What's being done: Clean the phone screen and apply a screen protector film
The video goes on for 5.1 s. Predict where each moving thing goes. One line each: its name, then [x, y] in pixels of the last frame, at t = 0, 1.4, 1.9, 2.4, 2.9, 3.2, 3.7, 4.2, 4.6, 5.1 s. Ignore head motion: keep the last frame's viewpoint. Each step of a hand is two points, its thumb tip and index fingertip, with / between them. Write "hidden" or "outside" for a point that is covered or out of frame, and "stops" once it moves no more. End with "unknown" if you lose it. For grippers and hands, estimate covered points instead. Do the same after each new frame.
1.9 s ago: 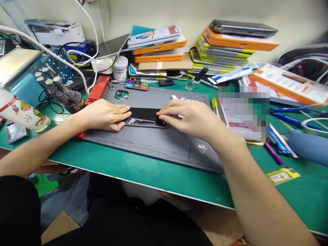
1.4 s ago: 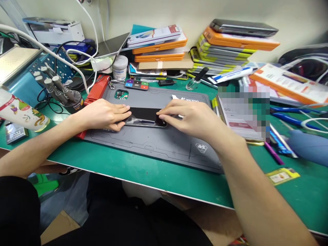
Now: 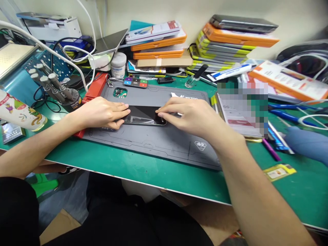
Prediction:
left hand: [121, 120]/[129, 114] [119, 118]/[128, 114] [119, 114]/[128, 112] [122, 118]/[128, 113] [126, 127]/[128, 102] [126, 126]/[125, 108] [127, 125]/[124, 108] [126, 124]/[124, 108] [125, 124]/[125, 107] [121, 107]/[124, 107]
right hand: [161, 113]/[156, 118] [154, 121]/[156, 115] [155, 119]/[155, 114] [155, 118]/[154, 104] [153, 123]/[153, 106] stops

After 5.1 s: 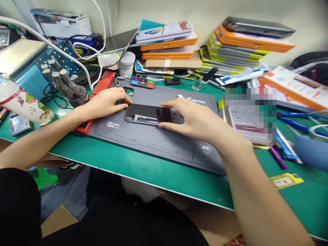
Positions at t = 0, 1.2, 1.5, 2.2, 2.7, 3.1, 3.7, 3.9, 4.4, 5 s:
left hand: [128, 106]/[130, 105] [128, 108]/[131, 106] [128, 108]/[131, 106] [120, 99]/[125, 108] [121, 102]/[127, 111] [117, 102]/[126, 109] [119, 103]/[126, 111] [117, 100]/[124, 109] [123, 100]/[133, 97] [129, 122]/[137, 97]

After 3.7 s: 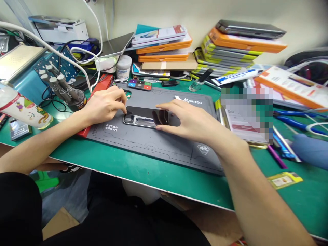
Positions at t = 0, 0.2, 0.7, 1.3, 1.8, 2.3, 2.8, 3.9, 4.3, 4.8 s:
left hand: [116, 106]/[124, 113] [115, 103]/[122, 111] [120, 103]/[130, 100] [127, 125]/[135, 100] stops

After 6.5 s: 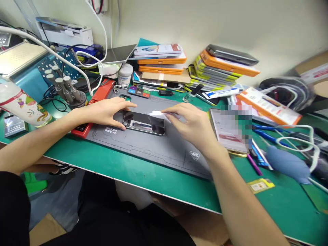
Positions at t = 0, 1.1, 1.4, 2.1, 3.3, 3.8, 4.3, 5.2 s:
white cleaning wipe: [158, 114] [127, 118] [126, 115] [129, 116] [135, 116] [135, 116] [137, 114] [161, 115]
left hand: [126, 128]/[136, 106] [126, 129]/[138, 102] [124, 129]/[138, 102] [127, 128]/[138, 103] [114, 109]/[134, 103] [115, 109]/[115, 113] [120, 108]/[125, 112] [124, 110]/[127, 111]
right hand: [167, 114]/[161, 115] [132, 130]/[125, 122] [131, 128]/[122, 119] [134, 128]/[125, 122] [140, 124]/[132, 123] [138, 122]/[131, 122] [143, 119]/[138, 122] [162, 114]/[157, 115]

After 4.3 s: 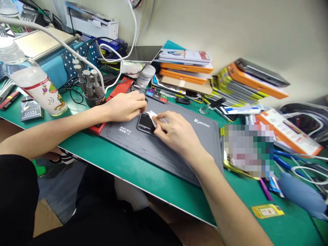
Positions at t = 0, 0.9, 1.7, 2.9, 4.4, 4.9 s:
white cleaning wipe: [153, 117] [177, 122] [172, 129] [182, 136] [180, 131] [179, 131]
right hand: [158, 123]/[152, 125] [178, 121]/[172, 122] [177, 123]/[164, 122] [188, 129]/[175, 133] [189, 129]/[174, 128] [184, 130]/[171, 128]

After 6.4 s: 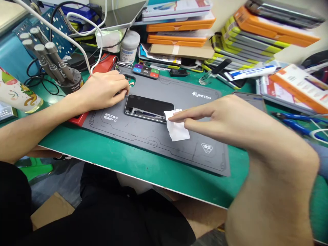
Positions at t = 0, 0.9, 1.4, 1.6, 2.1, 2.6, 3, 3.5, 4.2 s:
white cleaning wipe: [177, 125] [155, 118] [147, 117] [134, 113] [140, 105] [165, 103] [165, 105] [165, 103] [154, 97]
left hand: [124, 93]/[126, 95] [124, 94]/[127, 96] [125, 94]/[127, 96] [124, 94]/[127, 96] [124, 91]/[128, 92] [127, 98]/[131, 98] [131, 105]/[130, 96] [130, 103]/[129, 97] [132, 107]/[131, 98]
right hand: [184, 121]/[170, 124] [157, 121]/[143, 122] [147, 123]/[136, 122] [135, 124]/[123, 119] [144, 111]/[129, 106] [160, 100]/[160, 102] [158, 99]/[158, 102] [159, 98]/[158, 102] [156, 101]/[150, 104]

